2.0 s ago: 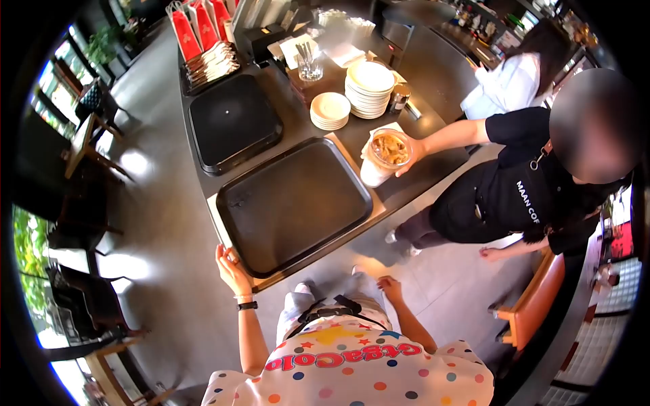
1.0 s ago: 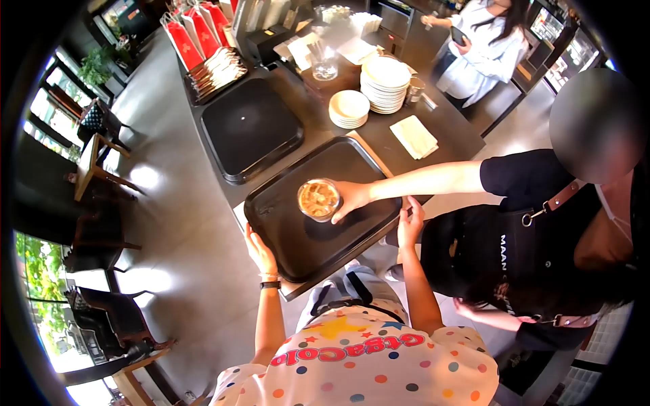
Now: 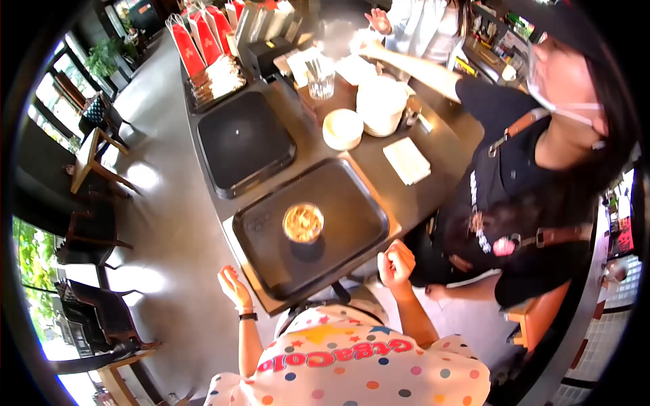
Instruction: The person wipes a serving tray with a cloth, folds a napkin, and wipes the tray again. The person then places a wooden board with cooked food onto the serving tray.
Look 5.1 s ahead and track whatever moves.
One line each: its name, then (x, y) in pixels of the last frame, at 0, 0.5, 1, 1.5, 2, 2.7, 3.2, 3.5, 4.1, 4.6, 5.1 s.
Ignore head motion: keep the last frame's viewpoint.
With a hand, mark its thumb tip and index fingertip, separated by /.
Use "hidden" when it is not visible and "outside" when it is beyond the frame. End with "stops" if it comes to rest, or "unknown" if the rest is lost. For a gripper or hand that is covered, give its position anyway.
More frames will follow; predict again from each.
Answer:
left hand: (227, 269)/(231, 267) (262, 346)/(263, 344) (245, 346)/(246, 348) (234, 363)/(233, 363) (234, 366)/(236, 366) (234, 397)/(237, 397) (219, 395)/(222, 394) (214, 395)/(217, 395) (207, 395)/(210, 395) (203, 386)/(205, 386) (199, 376)/(200, 374)
right hand: (382, 250)/(391, 262) (263, 374)/(266, 371) (277, 378)/(274, 378) (306, 373)/(311, 371) (297, 368)/(302, 367) (285, 364)/(289, 365) (296, 366)/(298, 366) (270, 356)/(273, 356) (206, 364)/(208, 364) (242, 367)/(245, 369) (242, 373)/(245, 372)

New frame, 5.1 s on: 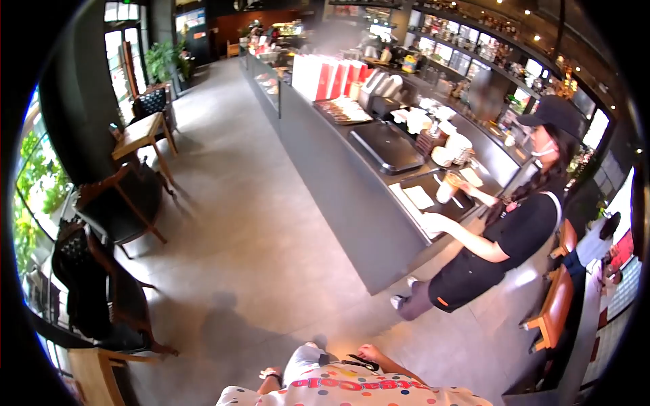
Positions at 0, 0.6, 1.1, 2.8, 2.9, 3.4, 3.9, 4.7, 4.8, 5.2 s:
left hand: (278, 373)/(274, 373) (282, 392)/(278, 392) (286, 393)/(279, 385) (341, 326)/(335, 324) (347, 325)/(340, 324) (414, 300)/(406, 301) (451, 292)/(443, 287) (473, 305)/(467, 306) (473, 305)/(467, 307) (476, 311)/(470, 313)
right hand: (357, 349)/(356, 350) outside outside (406, 385)/(405, 386) (412, 382)/(411, 382) (474, 338)/(472, 339) (465, 356)/(463, 357) (513, 315)/(511, 316) (509, 312)/(506, 313) (507, 306)/(505, 309)

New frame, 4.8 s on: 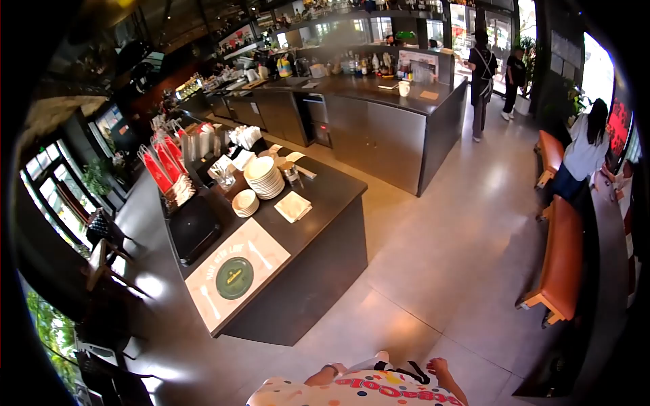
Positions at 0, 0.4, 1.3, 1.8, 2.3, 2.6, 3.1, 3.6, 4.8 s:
black rectangular serving tray: hidden hidden hidden hidden hidden (548, 160) (548, 160) (548, 160) (494, 212)
left hand: (344, 373)/(344, 371) (350, 380)/(349, 379) (380, 383)/(378, 381) (375, 381)/(375, 381) (374, 375)/(374, 374) (375, 377)/(374, 378) (376, 375)/(374, 376) (376, 374)/(374, 376) (390, 398)/(386, 398)
right hand: (430, 361)/(428, 361) (423, 354)/(422, 357) (452, 328)/(451, 332) (452, 329)/(451, 334) (450, 335)/(451, 337) (450, 333)/(450, 335) (451, 329)/(451, 334) (449, 329)/(451, 332) (473, 239)/(471, 233)

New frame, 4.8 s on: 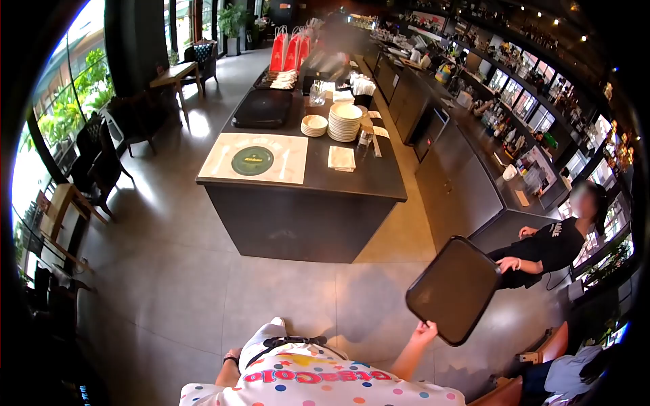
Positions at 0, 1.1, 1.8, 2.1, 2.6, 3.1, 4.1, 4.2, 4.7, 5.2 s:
black rectangular serving tray: (454, 291) (256, 109) (263, 116) (256, 108) (245, 98) (253, 93) (278, 143) (277, 143) (279, 141) (279, 134)
folded cream wiping cloth: (341, 158) (341, 158) (343, 147) (302, 132) (252, 146) (244, 137) (285, 157) (300, 152) (268, 148) (305, 137)
left hand: (246, 352)/(244, 350) (210, 173)/(207, 172) (225, 157)/(225, 159) (226, 154)/(229, 156) (225, 155)/(231, 158) (228, 159)/(231, 158) (224, 162)/(222, 159) stops
right hand: (431, 321)/(435, 315) (307, 154)/(306, 156) (345, 142)/(348, 144) (306, 130)/(309, 127) (253, 151)/(248, 145) (237, 144)/(235, 135) (279, 166)/(274, 159) (293, 160)/(289, 151) (263, 157)/(258, 149) (296, 144)/(294, 136)

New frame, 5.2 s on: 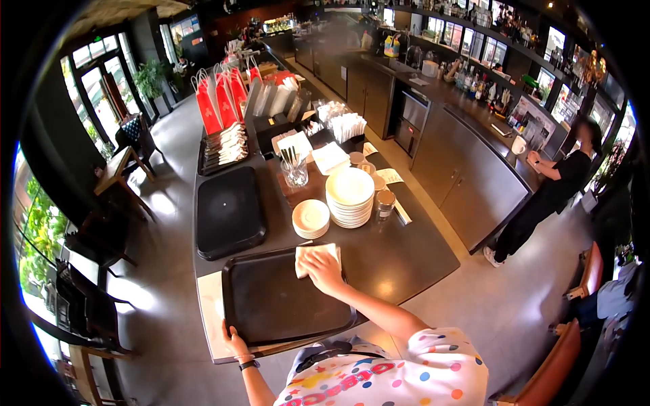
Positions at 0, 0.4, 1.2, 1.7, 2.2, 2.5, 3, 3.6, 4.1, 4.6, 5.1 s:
folded cream wiping cloth: (317, 260) (244, 299) (321, 263) (328, 286) (261, 315) (239, 288) (285, 259) (313, 314) (248, 303) (302, 262) (304, 312)
right hand: (309, 274)/(300, 264) (242, 313)/(232, 307) (316, 277)/(308, 266) (329, 301)/(318, 293) (265, 331)/(253, 330) (240, 301)/(229, 300) (286, 271)/(276, 268) (313, 330)/(301, 327) (251, 317)/(239, 317) (303, 276)/(291, 272) (306, 327)/(291, 324)

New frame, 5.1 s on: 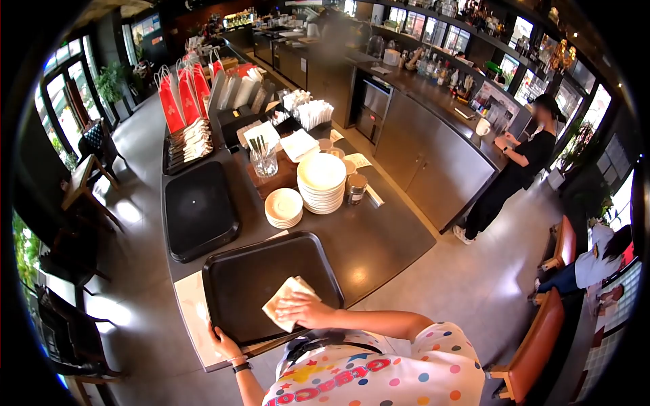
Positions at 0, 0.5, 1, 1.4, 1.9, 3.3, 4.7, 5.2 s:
black rectangular serving tray: (271, 286) (272, 288) (270, 287) (272, 286) (272, 287) (247, 299) (248, 294) (248, 294)
folded cream wiping cloth: (290, 303) (265, 317) (334, 288) (350, 258) (370, 246) (363, 249) (371, 246) (371, 242)
left hand: (215, 327)/(210, 321) (212, 327)/(211, 322) (213, 326)/(210, 322) (213, 327)/(210, 322) (213, 326)/(210, 322) (201, 344)/(197, 344) (192, 339)/(188, 336) (187, 347)/(173, 353)
right hand: (294, 318)/(279, 317) (275, 334)/(260, 337) (345, 302)/(334, 305) (367, 262)/(354, 263) (369, 261)/(359, 251) (301, 274)/(303, 266) (360, 252)/(369, 235) (372, 241)/(383, 227)

